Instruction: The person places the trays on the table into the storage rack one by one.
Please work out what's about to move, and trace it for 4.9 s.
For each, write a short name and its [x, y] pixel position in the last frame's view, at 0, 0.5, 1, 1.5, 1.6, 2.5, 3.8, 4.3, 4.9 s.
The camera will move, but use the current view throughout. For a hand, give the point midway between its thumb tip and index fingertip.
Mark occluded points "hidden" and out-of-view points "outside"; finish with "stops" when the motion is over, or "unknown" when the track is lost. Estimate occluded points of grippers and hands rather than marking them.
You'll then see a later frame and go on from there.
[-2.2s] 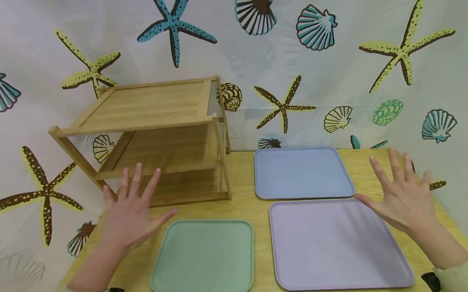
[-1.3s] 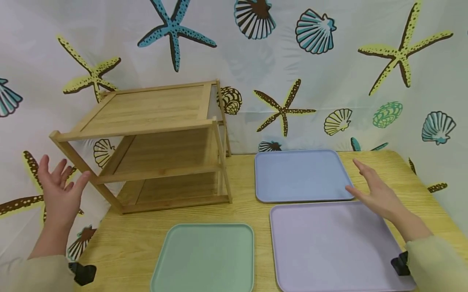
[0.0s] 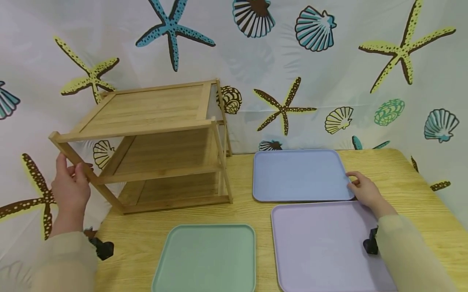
blue tray: [301, 175] [301, 172] [308, 172] [317, 163] [319, 160] [301, 96] [193, 104] [185, 105] [158, 107]
right hand: [324, 176] [325, 170] [333, 171] [345, 172] [347, 170] [338, 111] [236, 105] [223, 112] [195, 121]

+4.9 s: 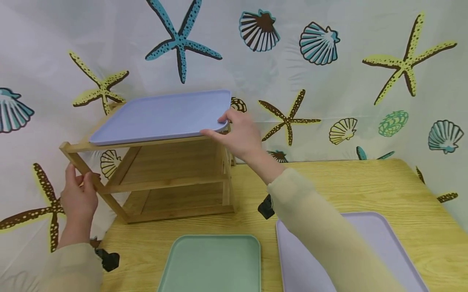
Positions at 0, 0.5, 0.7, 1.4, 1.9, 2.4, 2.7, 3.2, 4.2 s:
blue tray: [165, 117] [153, 114] [151, 115] stops
purple tray: [345, 257] [345, 257] [345, 257] [345, 257] [345, 257] [345, 257] [345, 257] [345, 257] [355, 253]
right hand: [202, 131] [186, 129] [185, 126] [224, 136] [282, 167] [330, 202] [359, 216] [367, 236] [369, 225]

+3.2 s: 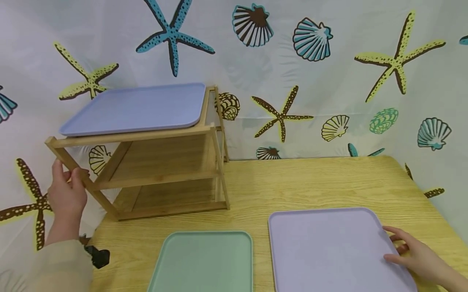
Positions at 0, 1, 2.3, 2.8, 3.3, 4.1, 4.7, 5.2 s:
purple tray: [338, 253] [340, 247] [260, 236] [205, 237] [177, 222] [152, 223] [152, 196] [157, 176]
left hand: [74, 160] [74, 160] [75, 159] [76, 159] [76, 160] [84, 162] stops
right hand: [356, 232] [358, 221] [296, 213] [252, 218] [228, 211] [205, 207] [197, 187] [194, 172]

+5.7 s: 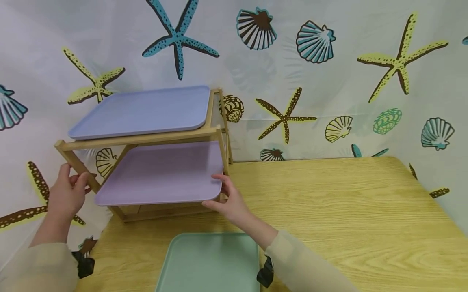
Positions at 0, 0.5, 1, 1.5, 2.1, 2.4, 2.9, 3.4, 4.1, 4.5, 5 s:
purple tray: [165, 174] [168, 165] [169, 159] stops
green tray: [210, 268] [210, 268] [210, 268] [210, 268] [210, 268] [210, 268] [210, 268] [214, 267] [217, 261] stops
right hand: [199, 183] [199, 181] [196, 172] [196, 172] [228, 214] [244, 226] [240, 252] [238, 254] [239, 242] [241, 241] [242, 238]

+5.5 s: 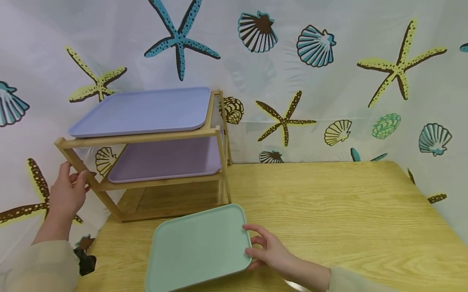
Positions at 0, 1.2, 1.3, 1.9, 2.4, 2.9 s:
green tray: [200, 247] [180, 215] [179, 214] [179, 209] [180, 200] [181, 196]
right hand: [231, 229] [204, 209] [202, 210] [202, 212] [200, 203] [199, 199]

